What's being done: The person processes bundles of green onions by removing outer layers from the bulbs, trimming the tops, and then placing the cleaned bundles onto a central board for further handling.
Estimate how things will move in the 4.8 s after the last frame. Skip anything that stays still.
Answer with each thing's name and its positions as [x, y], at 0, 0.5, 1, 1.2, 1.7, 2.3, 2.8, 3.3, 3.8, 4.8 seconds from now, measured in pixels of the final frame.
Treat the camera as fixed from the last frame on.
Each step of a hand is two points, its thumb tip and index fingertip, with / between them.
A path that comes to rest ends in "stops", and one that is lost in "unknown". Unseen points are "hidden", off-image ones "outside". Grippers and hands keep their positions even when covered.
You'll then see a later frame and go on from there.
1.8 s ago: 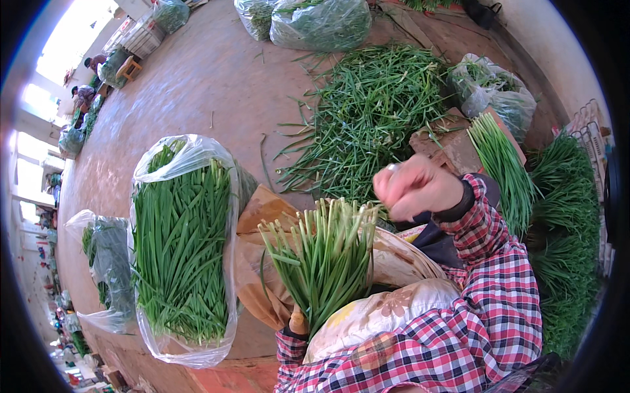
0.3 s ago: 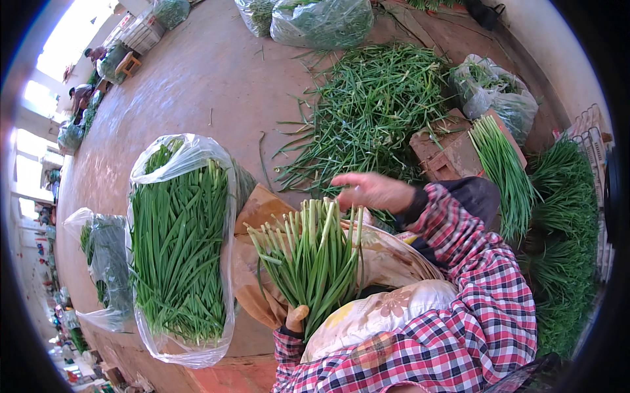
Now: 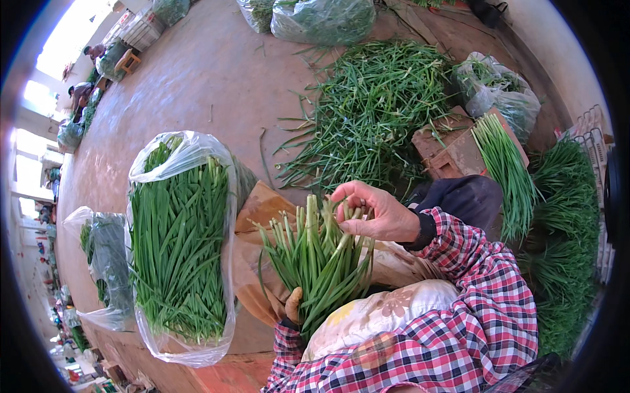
bunch of green onions: [317, 263] [312, 265] [320, 261] [320, 262] [321, 266] [325, 263] [336, 271] [343, 256] [337, 257] [339, 271]
left hand: [289, 298]/[295, 279] [293, 304]/[298, 288] [312, 301]/[311, 282] [322, 303]/[317, 281] [329, 307]/[326, 290] [312, 300]/[320, 284] [323, 292]/[329, 277] [325, 290]/[333, 278] [310, 287]/[329, 278] [337, 298]/[341, 278]
right hand: [344, 227]/[336, 201] [340, 236]/[348, 225] [395, 116]/[396, 103] [349, 193]/[347, 183] [330, 220]/[336, 217] [353, 228]/[351, 220] [323, 248]/[325, 229] [353, 143]/[343, 136] [351, 174]/[342, 169] [325, 251]/[323, 245]

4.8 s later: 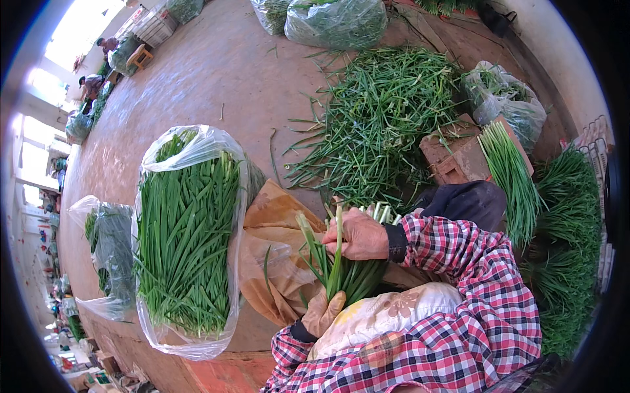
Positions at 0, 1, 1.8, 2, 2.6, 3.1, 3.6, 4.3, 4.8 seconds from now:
bunch of green onions: [345, 269] [351, 266] [345, 259] [340, 259] [338, 255] [337, 249] [330, 261] [328, 255] [323, 261]
left hand: [342, 295]/[346, 276] [344, 293]/[334, 267] [327, 308]/[324, 279] [319, 310]/[321, 283] [314, 300]/[320, 278] [296, 274]/[320, 263] [304, 275]/[314, 258] [316, 293]/[316, 275] [296, 289]/[301, 279]
right hand: [332, 248]/[330, 243] [336, 230]/[335, 224] [346, 158]/[362, 174] [345, 163]/[360, 187] [364, 70]/[359, 75] [295, 62]/[284, 61] [315, 198]/[300, 208] [366, 109]/[365, 103] [356, 206]/[351, 188]

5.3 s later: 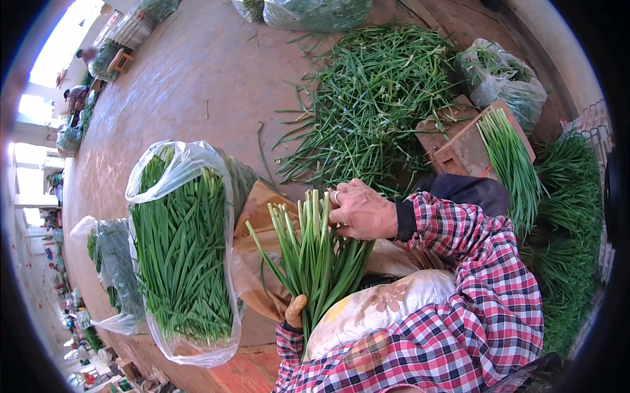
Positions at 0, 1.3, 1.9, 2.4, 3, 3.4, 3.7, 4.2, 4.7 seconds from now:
bunch of green onions: [317, 259] [318, 261] [316, 260] [316, 264] [319, 260] [318, 259] [321, 258] [318, 254] [341, 236]
left hand: [294, 301]/[305, 282] [305, 305]/[303, 283] [295, 311]/[299, 286] [303, 309]/[302, 285] [298, 309]/[305, 282] [293, 310]/[305, 286] [305, 309]/[310, 284] [326, 298]/[316, 273] [324, 298]/[307, 255]
right hand: [341, 233]/[340, 224] [356, 222]/[354, 223] [423, 82]/[426, 65] [344, 246]/[339, 236] [363, 125]/[365, 125] [367, 215]/[363, 220] [420, 141]/[423, 157] [357, 238]/[338, 234] [332, 188]/[302, 204]

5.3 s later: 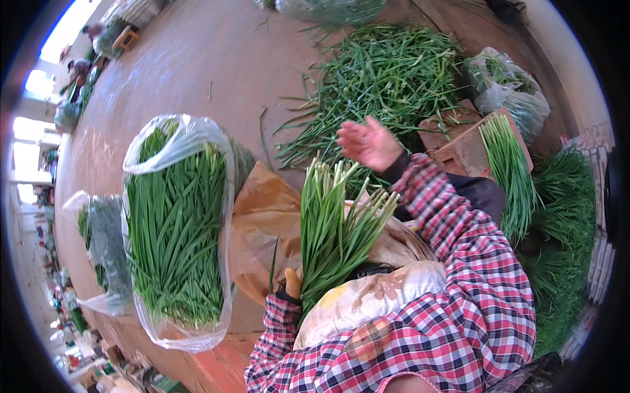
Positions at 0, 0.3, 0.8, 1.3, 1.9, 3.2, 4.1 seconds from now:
bunch of green onions: [333, 236] [319, 232] [337, 161] [393, 166] [369, 247] [366, 123] [510, 155]
left hand: [286, 269]/[310, 245] [291, 273]/[314, 248] [354, 210]/[317, 175] [318, 181]/[356, 159] [324, 230]/[314, 136] [392, 100]/[388, 66] [476, 83]/[477, 82]
right hand: [369, 117]/[346, 125] [391, 211]/[383, 220] [321, 185]/[315, 178] [394, 188]/[384, 184] [359, 229]/[366, 205] [336, 155]/[379, 58] [503, 158]/[519, 144]

